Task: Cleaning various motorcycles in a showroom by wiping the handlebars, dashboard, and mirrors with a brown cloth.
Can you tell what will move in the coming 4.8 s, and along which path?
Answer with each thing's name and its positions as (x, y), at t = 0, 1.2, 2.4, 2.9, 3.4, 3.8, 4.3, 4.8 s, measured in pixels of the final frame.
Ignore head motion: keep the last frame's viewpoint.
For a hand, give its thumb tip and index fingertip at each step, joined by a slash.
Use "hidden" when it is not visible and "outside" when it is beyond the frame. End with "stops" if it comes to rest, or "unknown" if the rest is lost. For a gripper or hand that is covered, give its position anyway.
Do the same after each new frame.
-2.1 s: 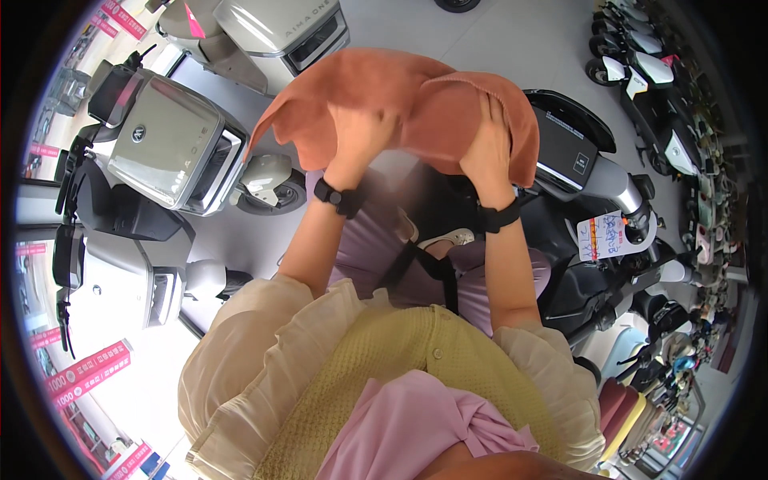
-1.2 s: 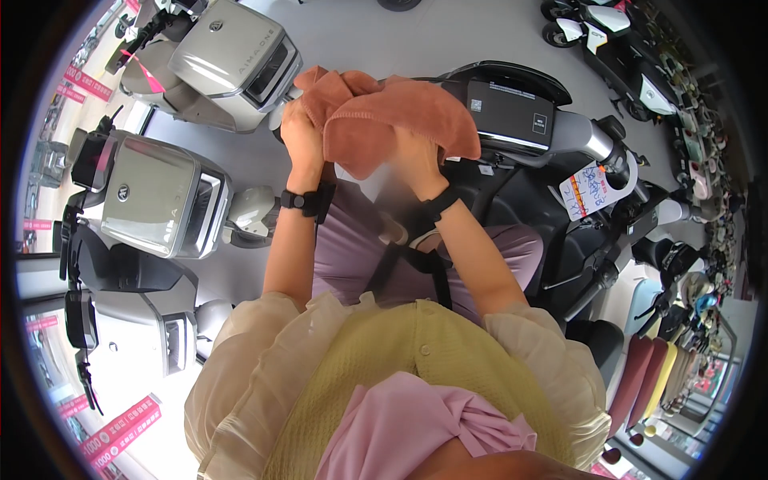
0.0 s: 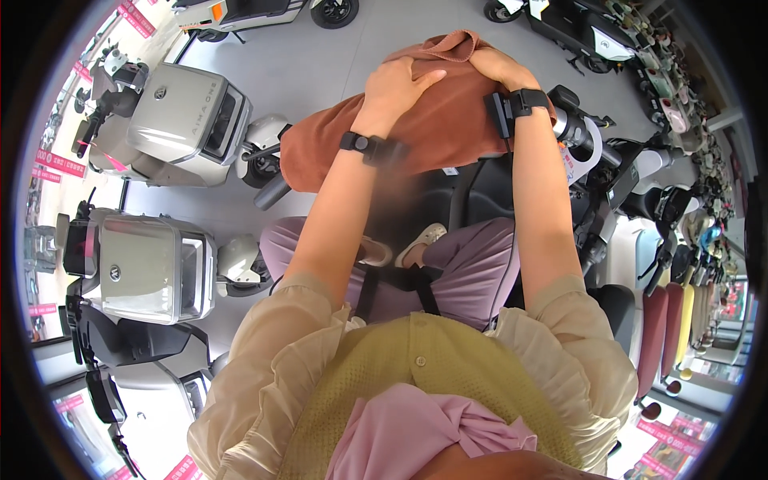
left hand: (446, 77)/(412, 72) (426, 73)/(406, 68) (431, 85)/(415, 62) (434, 104)/(424, 60) (443, 125)/(440, 86) (441, 94)/(433, 94) (443, 102)/(436, 93) (447, 147)/(452, 119)
right hand: (464, 49)/(456, 48) (479, 64)/(482, 60) (470, 72)/(474, 61) (455, 121)/(464, 93) (470, 116)/(483, 91) (459, 86)/(460, 68) (457, 92)/(460, 72) (463, 136)/(472, 113)

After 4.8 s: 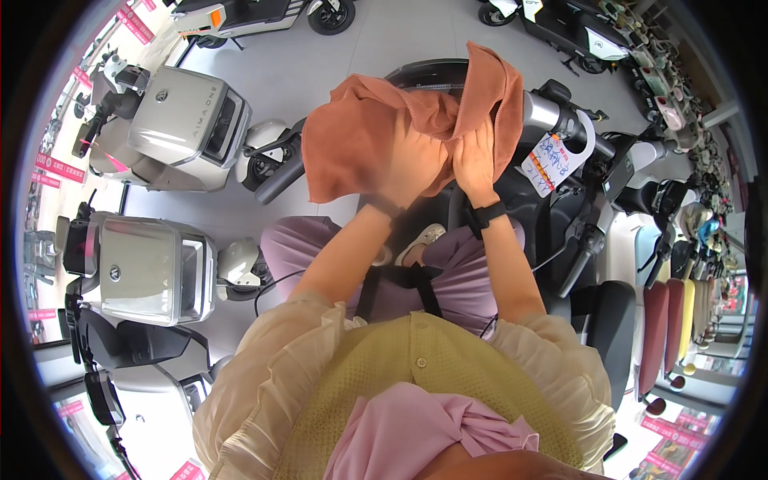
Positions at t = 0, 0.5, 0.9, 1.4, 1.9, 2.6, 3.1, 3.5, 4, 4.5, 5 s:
brown cloth: (414, 120) (423, 116) (417, 104) (420, 107) (422, 116) (417, 118) (422, 117) (419, 119) (469, 125) (477, 118) (468, 120)
left hand: (442, 143)/(447, 116) (434, 96)/(425, 90) (440, 101)/(428, 79) (434, 78)/(418, 56) (427, 88)/(419, 61) (442, 146)/(444, 117) (435, 97)/(430, 82) (435, 115)/(431, 91) (456, 139)/(451, 106) (489, 122)/(483, 98) (478, 148)/(483, 120)
right hand: (458, 132)/(466, 109) (447, 78)/(461, 68) (435, 89)/(441, 65) (464, 45)/(467, 58) (460, 81)/(481, 60) (467, 123)/(471, 111) (454, 82)/(460, 71) (454, 104)/(463, 85) (513, 116)/(532, 93) (501, 90)/(514, 75) (494, 134)/(499, 122)

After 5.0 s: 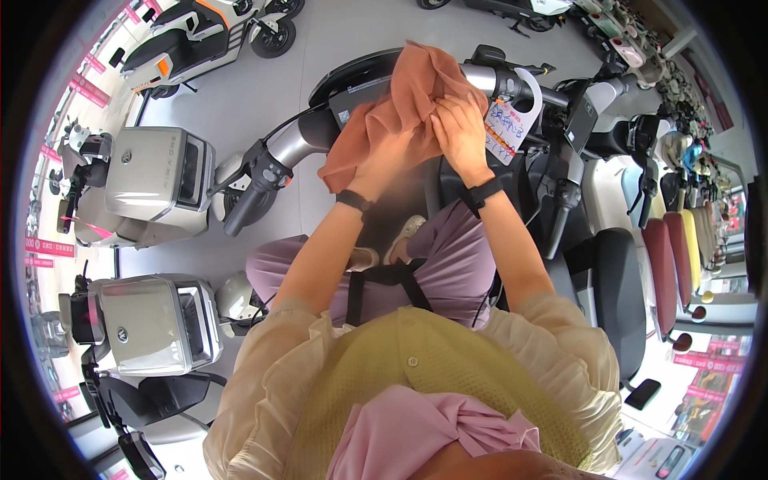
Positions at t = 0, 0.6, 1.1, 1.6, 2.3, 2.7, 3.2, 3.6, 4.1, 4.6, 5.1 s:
brown cloth: (408, 108) (459, 93) (456, 100) (463, 102) (466, 103) (472, 107) (494, 105) (489, 105) (478, 102) (471, 109) (473, 121)
left hand: (424, 132)/(422, 103) (465, 90)/(455, 60) (466, 98)/(450, 62) (453, 119)/(452, 80) (472, 109)/(471, 75) unknown
right hand: (438, 114)/(439, 102) (484, 57)/(491, 42) (472, 53)/(472, 44) (500, 121)/(498, 107) (490, 113)/(482, 109) (543, 134)/(551, 121) (533, 57)/(533, 60) (524, 60)/(519, 61) (563, 104)/(551, 87) (551, 94)/(559, 85) (517, 123)/(531, 97)

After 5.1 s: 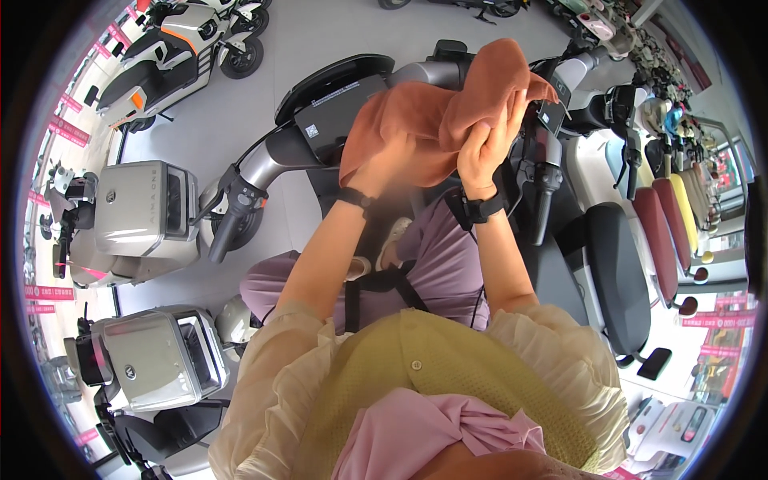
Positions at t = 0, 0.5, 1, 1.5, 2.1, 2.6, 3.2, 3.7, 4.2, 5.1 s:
brown cloth: (442, 116) (380, 109) (359, 112) (345, 131) (329, 148) (241, 207) (250, 207) (245, 224) (352, 145) (354, 148)
left hand: (414, 133)/(416, 100) (371, 116)/(354, 94) (343, 105)/(328, 91) (360, 152)/(339, 124) (346, 180)/(333, 161) (251, 204)/(225, 185) (215, 194)/(211, 189) (267, 231)/(237, 218) (358, 172)/(348, 159) (368, 152)/(360, 139)
right hand: (487, 112)/(498, 84) (403, 63)/(406, 48) (378, 98)/(379, 75) (331, 101)/(319, 90) (332, 148)/(320, 135) (247, 198)/(239, 175) (213, 179)/(233, 172) (274, 227)/(263, 223) (383, 114)/(392, 88) (366, 136)/(381, 104)

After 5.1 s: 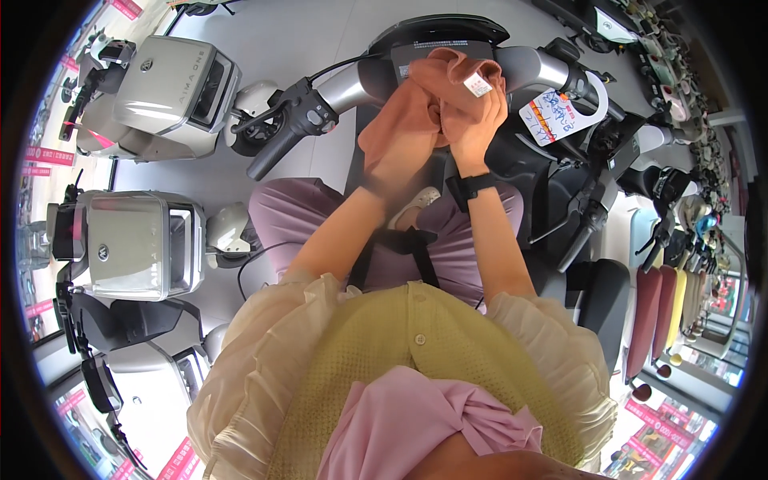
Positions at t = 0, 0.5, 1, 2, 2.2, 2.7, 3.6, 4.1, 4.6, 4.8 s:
brown cloth: (434, 103) (457, 100) (464, 92) (400, 136) (370, 90) (411, 129) (427, 60) (422, 68) (426, 70) (419, 74)
left hand: (448, 114)/(443, 98) (456, 110)/(461, 99) (475, 113)/(479, 110) (392, 141)/(393, 133) (370, 107)/(370, 87) (396, 111)/(392, 91) (423, 41)/(395, 31) (416, 41)/(389, 40) (420, 15)/(406, 28) (413, 27)/(403, 23)
right hand: (450, 98)/(480, 76) (491, 97)/(503, 89) (461, 106)/(480, 89) (406, 144)/(413, 122) (381, 139)/(377, 129) (422, 133)/(428, 127) (412, 4)/(446, 27) (414, 3)/(425, 17) (450, 9)/(455, 27) (413, 17)/(422, 23)

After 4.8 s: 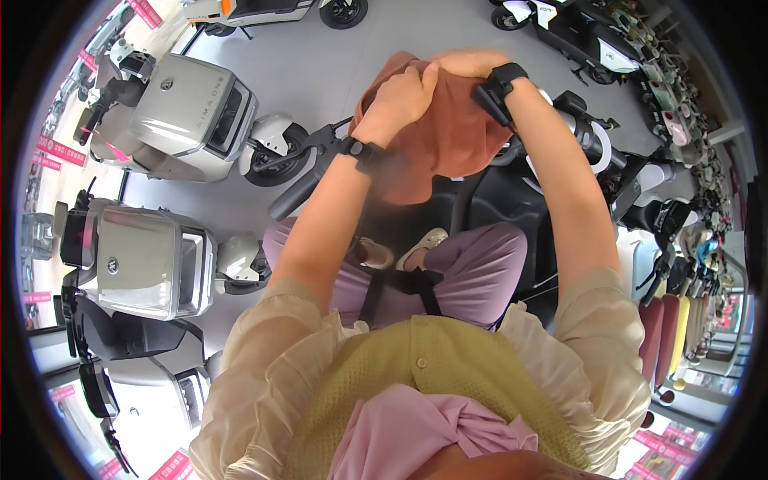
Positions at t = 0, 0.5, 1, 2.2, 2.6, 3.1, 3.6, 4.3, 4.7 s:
brown cloth: (432, 122) (427, 124) (436, 121) (444, 122) (451, 118) (457, 117) (460, 121) (460, 119) (464, 146)
left hand: (428, 76)/(417, 70) (422, 67)/(409, 72) (431, 67)/(416, 73) (442, 58)/(429, 65) (434, 61)/(417, 77) (450, 125)/(443, 86) (463, 110)/(457, 93) (465, 106)/(456, 96) (472, 148)/(474, 128)
right hand: (427, 65)/(435, 69) (429, 56)/(451, 58) (465, 58)/(470, 71) (463, 56)/(467, 65) (482, 63)/(485, 71) (463, 127)/(481, 101) (470, 105)/(478, 87) (466, 102)/(476, 82) (473, 153)/(489, 133)

